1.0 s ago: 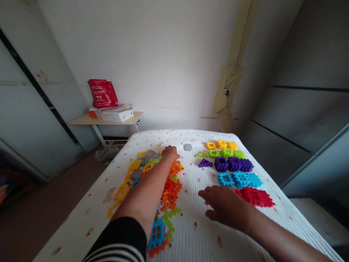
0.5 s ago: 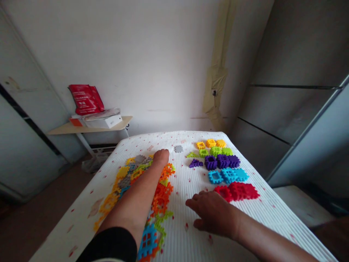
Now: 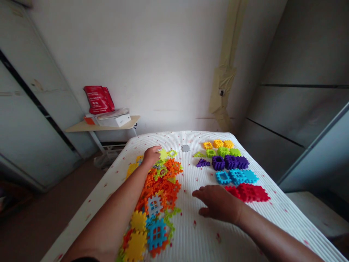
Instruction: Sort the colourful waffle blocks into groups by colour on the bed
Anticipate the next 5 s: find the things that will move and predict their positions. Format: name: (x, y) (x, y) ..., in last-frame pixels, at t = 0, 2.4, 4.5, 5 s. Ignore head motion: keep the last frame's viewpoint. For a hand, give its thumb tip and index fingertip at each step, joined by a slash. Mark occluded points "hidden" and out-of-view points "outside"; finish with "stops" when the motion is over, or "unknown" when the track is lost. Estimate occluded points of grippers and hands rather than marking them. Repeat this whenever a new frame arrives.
green solid square waffle block: (162, 154) (236, 151) stops
green square frame waffle block: (172, 154) (172, 154) (211, 151) (211, 151)
left hand: (161, 154)/(162, 149) (154, 163)/(156, 162) (148, 172)/(146, 157) (148, 172)/(146, 157)

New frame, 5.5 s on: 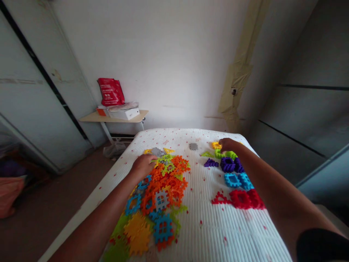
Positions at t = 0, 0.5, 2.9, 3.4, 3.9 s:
green square frame waffle block: (165, 158) (165, 158) (219, 152) (219, 152) hidden
left hand: (154, 162)/(158, 160) (166, 159)/(166, 154) (162, 168)/(162, 152) (153, 166)/(156, 155) unknown

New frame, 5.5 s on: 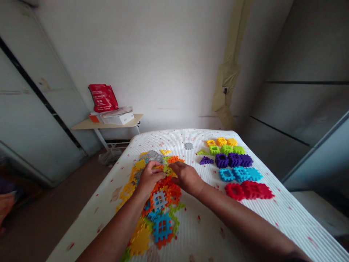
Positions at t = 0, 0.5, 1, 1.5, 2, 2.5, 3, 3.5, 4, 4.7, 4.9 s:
green triangle waffle block: (172, 173) (189, 147) (199, 151) stops
green triangle waffle block: hidden (166, 169) (166, 169) (166, 169) (166, 169) (160, 168) (153, 167) (156, 172) (151, 172) (180, 146) (199, 147)
left hand: (165, 173)/(160, 165) (154, 170)/(149, 161) (133, 172)/(128, 167) (134, 172)/(130, 166) (160, 177)/(160, 173) (160, 172)/(161, 173) (151, 168)/(153, 168) (152, 176)/(152, 174) (156, 179)/(156, 175) (146, 177)/(148, 172) (133, 180)/(134, 178)
right hand: (174, 176)/(170, 169) (192, 151)/(189, 143) (202, 155)/(200, 147) (199, 152)/(200, 149) (188, 164)/(186, 159) (187, 200)/(186, 200) (188, 200)/(185, 199) (184, 174)/(180, 175) (157, 178)/(156, 167) (183, 151)/(180, 143) (203, 149)/(198, 143)

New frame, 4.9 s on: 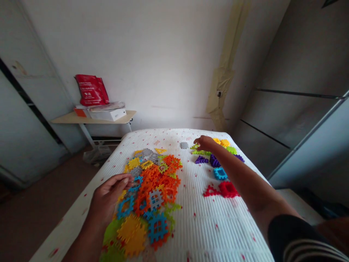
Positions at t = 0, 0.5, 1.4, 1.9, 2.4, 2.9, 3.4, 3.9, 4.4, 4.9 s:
green triangle waffle block: (161, 158) (161, 158) (161, 158) (161, 158) (163, 155) (196, 149) stops
right hand: (198, 149)/(194, 143) (200, 153)/(195, 148) (171, 152)/(166, 151) (166, 160)/(162, 157) (169, 155)/(166, 150) (200, 149)/(198, 146) (201, 152)/(199, 148) (199, 152)/(199, 148) (191, 153)/(188, 148) (162, 174)/(159, 165)

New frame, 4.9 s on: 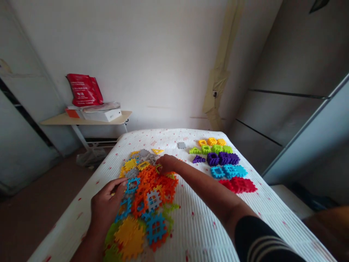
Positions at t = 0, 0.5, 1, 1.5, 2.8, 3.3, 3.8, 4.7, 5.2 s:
green square frame waffle block: (159, 167) (170, 157) (181, 156) (156, 176) (206, 147) stops
green triangle waffle block: hidden hidden hidden hidden (170, 175) (170, 175) (168, 174) (163, 169) (181, 158)
left hand: (125, 184)/(126, 180) (126, 184)/(126, 181) (129, 183)/(129, 181) (140, 187)/(143, 183) (136, 189)/(142, 186) (136, 189)/(142, 186) unknown
right hand: (160, 175)/(156, 165) (171, 166)/(167, 153) (181, 164)/(176, 154) (159, 185)/(155, 174) (206, 150)/(204, 144) (207, 150)/(203, 144) (195, 179)/(190, 171) (181, 175)/(177, 168) (182, 161)/(178, 154)

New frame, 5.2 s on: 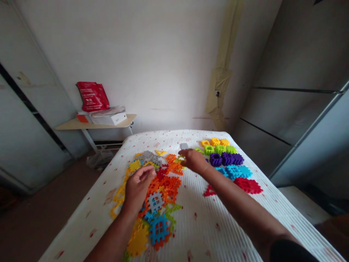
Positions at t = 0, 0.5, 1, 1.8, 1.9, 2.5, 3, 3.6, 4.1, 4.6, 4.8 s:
green triangle waffle block: (183, 159) (195, 151) stops
green square frame waffle block: (180, 167) (180, 167) (180, 167) (181, 165) (179, 167) (158, 180) (153, 189) (194, 145) (209, 148) (208, 148) (209, 151)
left hand: (154, 173)/(153, 169) (131, 184)/(129, 182) (132, 184)/(130, 182) (136, 187)/(136, 185) (137, 188)/(137, 185) (145, 190)/(150, 190) (147, 192)/(146, 194) (140, 188)/(141, 188) (141, 188)/(139, 186) (142, 187)/(143, 189) (138, 185)/(139, 185)
right hand: (184, 162)/(180, 156) (198, 152)/(195, 147) (199, 153)/(196, 149) (183, 170)/(178, 158) unknown

